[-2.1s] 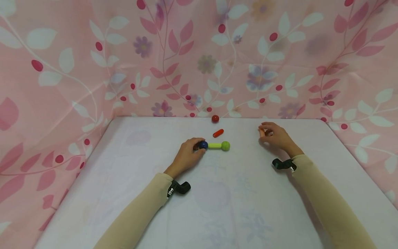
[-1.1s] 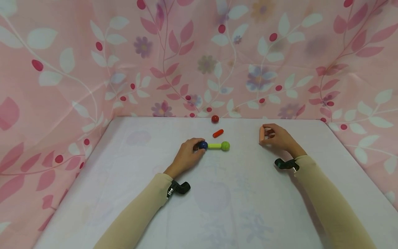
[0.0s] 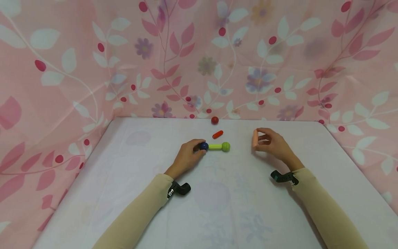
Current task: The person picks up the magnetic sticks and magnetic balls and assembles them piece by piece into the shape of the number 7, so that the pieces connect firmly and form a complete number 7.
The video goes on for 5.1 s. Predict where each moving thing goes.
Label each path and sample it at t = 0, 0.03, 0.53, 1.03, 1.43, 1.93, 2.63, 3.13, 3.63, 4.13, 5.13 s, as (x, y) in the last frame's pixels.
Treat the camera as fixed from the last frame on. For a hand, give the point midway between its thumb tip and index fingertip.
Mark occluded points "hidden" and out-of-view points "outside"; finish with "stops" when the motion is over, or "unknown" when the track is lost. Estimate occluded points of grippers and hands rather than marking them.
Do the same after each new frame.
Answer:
long peach magnetic stick: (256, 139) (255, 139) (252, 141) (247, 144) (244, 147) (241, 149) (237, 152) (232, 157) (230, 159) (228, 161) (226, 161)
right hand: (255, 138) (254, 139) (252, 141) (247, 144) (243, 147) (241, 150) (236, 153) (231, 157) (229, 160) (226, 161) (225, 161)

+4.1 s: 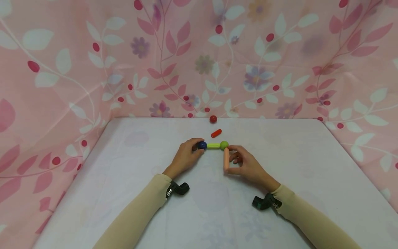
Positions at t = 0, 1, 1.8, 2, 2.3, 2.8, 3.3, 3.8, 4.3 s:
left hand: (202, 146) (202, 146) (202, 146) (202, 146) (202, 146) (202, 146) (202, 145) (218, 155) (221, 157)

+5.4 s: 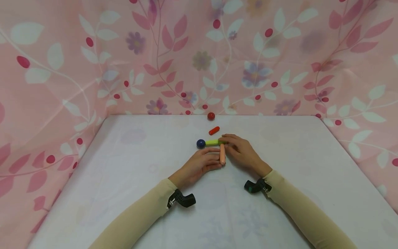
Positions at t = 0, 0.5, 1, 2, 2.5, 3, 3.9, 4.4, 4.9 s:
short red magnetic stick: (215, 131) (215, 131) (215, 131) (214, 130) (215, 129) (219, 129) (224, 148) (223, 160) (222, 170)
right hand: (221, 143) (221, 144) (224, 138) (211, 129) (213, 130) (217, 129) (223, 149) (221, 162) (220, 172)

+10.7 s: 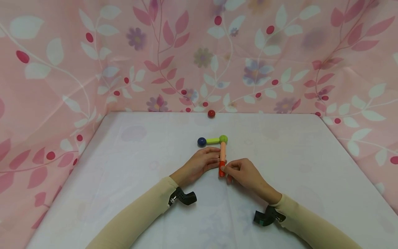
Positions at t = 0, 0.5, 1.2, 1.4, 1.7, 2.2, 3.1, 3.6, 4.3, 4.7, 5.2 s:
red magnetic ball: (211, 114) (211, 114) (211, 114) (211, 114) (211, 114) (211, 114) (210, 115) (212, 120) (213, 117) (215, 122) (217, 128)
right hand: (222, 172) (226, 162) (231, 140) (229, 132) (224, 124) (215, 117) (210, 115) (210, 119) (211, 116) (214, 121) (217, 128)

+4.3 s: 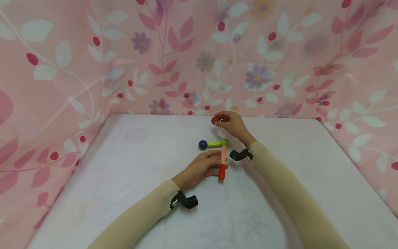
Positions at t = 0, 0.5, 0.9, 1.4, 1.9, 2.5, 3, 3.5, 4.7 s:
red magnetic ball: (215, 120) (217, 125) (219, 131) (227, 140) (231, 146) (232, 159) (232, 168) (229, 177) (222, 184)
right hand: (213, 119) (216, 124) (219, 131) (225, 139) (230, 147) (231, 161) (231, 170) (228, 179) (222, 187)

